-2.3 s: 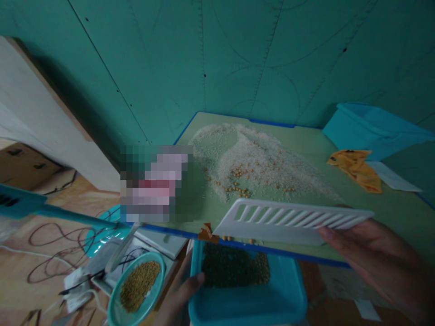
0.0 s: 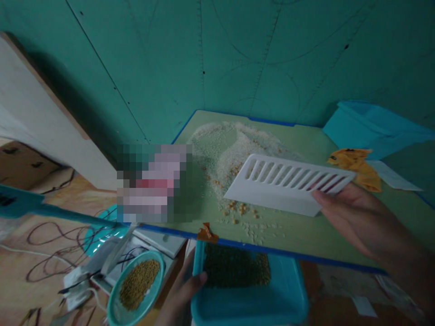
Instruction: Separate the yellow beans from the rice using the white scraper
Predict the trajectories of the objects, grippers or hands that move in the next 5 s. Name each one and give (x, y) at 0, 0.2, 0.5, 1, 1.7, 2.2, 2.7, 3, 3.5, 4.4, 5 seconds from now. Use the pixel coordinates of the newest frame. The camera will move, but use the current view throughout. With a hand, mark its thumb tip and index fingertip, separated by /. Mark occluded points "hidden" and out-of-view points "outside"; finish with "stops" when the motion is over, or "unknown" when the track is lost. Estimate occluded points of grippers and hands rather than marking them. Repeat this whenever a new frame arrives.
white slotted scraper: (285, 184) (286, 192) (283, 200) (280, 212) (281, 216) (285, 221) (283, 213) (282, 217) (284, 219) hidden hidden
pile of rice and yellow beans: (248, 152) (252, 156) (255, 162) stops

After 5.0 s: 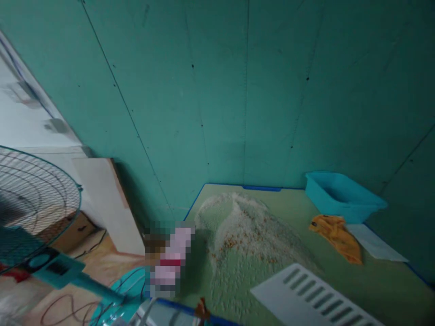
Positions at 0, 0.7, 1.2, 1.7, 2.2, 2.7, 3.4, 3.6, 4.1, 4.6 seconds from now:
white slotted scraper: hidden (246, 269) (264, 219) (263, 230) (265, 245) (273, 262) (277, 281) (276, 283) (275, 294) (273, 277)
pile of rice and yellow beans: (248, 234) (251, 227) (250, 237) (245, 244) (247, 220) (249, 229) (249, 233) stops

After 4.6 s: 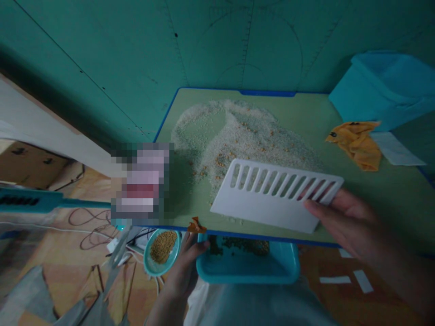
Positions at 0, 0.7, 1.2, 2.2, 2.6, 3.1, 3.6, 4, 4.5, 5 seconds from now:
white slotted scraper: (274, 194) (254, 194) (262, 209) (286, 174) (278, 182) (267, 182) (264, 195) stops
teal tub holding beans: (248, 259) (229, 255) (229, 255) (240, 259) stops
pile of rice and yellow beans: (245, 146) (245, 146) (245, 146) (235, 152) (234, 146) (238, 143) (240, 148) stops
left hand: (209, 241)/(206, 215) (191, 241)/(195, 222) (191, 244)/(194, 227) (203, 241)/(203, 219) (203, 241)/(204, 218) (203, 243)/(204, 219) stops
right hand: (301, 200)/(291, 192) (275, 196)/(268, 192) (284, 209)/(276, 205) (309, 176)/(304, 165) (302, 182)/(296, 171) (291, 183)/(283, 177) (287, 195)/(279, 190) (287, 200)/(281, 194) (288, 199)/(280, 193) (286, 197)/(279, 190)

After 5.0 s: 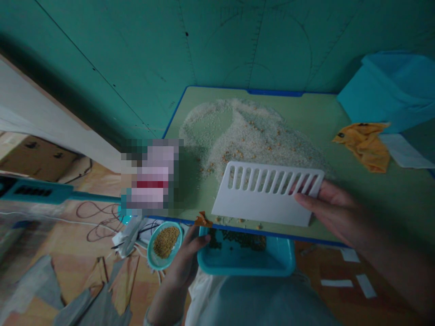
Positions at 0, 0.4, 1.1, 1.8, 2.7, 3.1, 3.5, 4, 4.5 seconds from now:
white slotted scraper: (268, 193) (267, 192) (264, 203) (369, 180) (362, 183) (356, 201) (347, 210) (350, 216) (348, 199)
teal tub holding beans: (246, 252) (246, 252) (246, 252) (266, 256) (273, 255) (277, 256) (290, 258) (289, 258) (283, 259)
left hand: (210, 235)/(212, 216) (210, 236)/(211, 215) (210, 235)/(211, 214) (231, 232)/(232, 219) (239, 229)/(238, 216) (243, 230)/(241, 218) (252, 231)/(250, 219) (251, 230)/(252, 222) (246, 233)/(246, 219)
right hand: (292, 194)/(285, 187) (290, 193)/(284, 186) (290, 202)/(280, 198) (389, 190)/(395, 171) (391, 187)/(390, 173) (389, 205)/(381, 197) (381, 213)/(372, 210) (384, 216)/(373, 211) (380, 204)/(371, 187)

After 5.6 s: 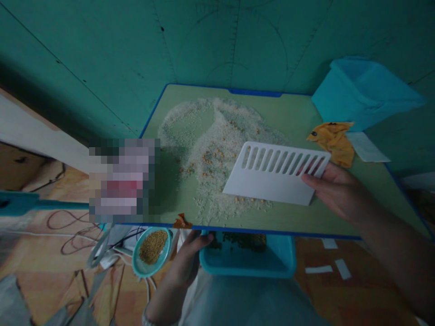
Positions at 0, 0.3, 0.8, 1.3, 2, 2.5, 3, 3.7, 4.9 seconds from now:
white slotted scraper: (277, 173) (279, 182) (279, 195) (279, 203) (282, 174) (256, 170) (255, 179) (255, 195) (232, 151)
teal tub holding beans: (247, 254) (247, 255) (249, 255) (250, 255) (248, 255) (229, 251) (232, 252) (231, 251) (223, 251)
pile of rice and yellow beans: (226, 152) (227, 153) (228, 154) (227, 153) (227, 153) (214, 148) (219, 146) (226, 150) (222, 180)
left hand: (213, 236)/(215, 220) (212, 235)/(213, 220) (213, 236)/(216, 221) (215, 236)/(216, 222) (213, 236)/(215, 221) (197, 234)/(195, 212) (198, 235)/(195, 211) (197, 235)/(194, 211) (190, 237)/(191, 216)
right hand: (298, 176)/(294, 166) (302, 184)/(299, 176) (303, 195)/(298, 188) (305, 203)/(298, 199) (304, 181)/(304, 172) (276, 171)/(276, 161) (277, 179)/(277, 173) (277, 194)/(273, 190) (247, 153)/(252, 145)

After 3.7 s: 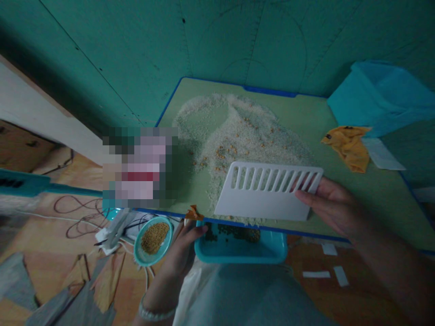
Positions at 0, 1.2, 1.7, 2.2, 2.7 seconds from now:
white slotted scraper: (268, 191) (249, 146) (247, 166) (241, 180) (249, 183)
teal tub holding beans: (241, 244) (232, 244) stops
pile of rice and yellow beans: (241, 145) (235, 175) (234, 138) (237, 141) (238, 142)
left hand: (207, 226)/(204, 203) (200, 228)/(201, 207) (198, 228)/(199, 206) (195, 229)/(197, 219) (196, 228)/(198, 214)
right hand: (292, 192)/(287, 188) (266, 148)/(270, 141) (264, 162)/(264, 155) (263, 176)/(259, 172) (271, 181)/(267, 175)

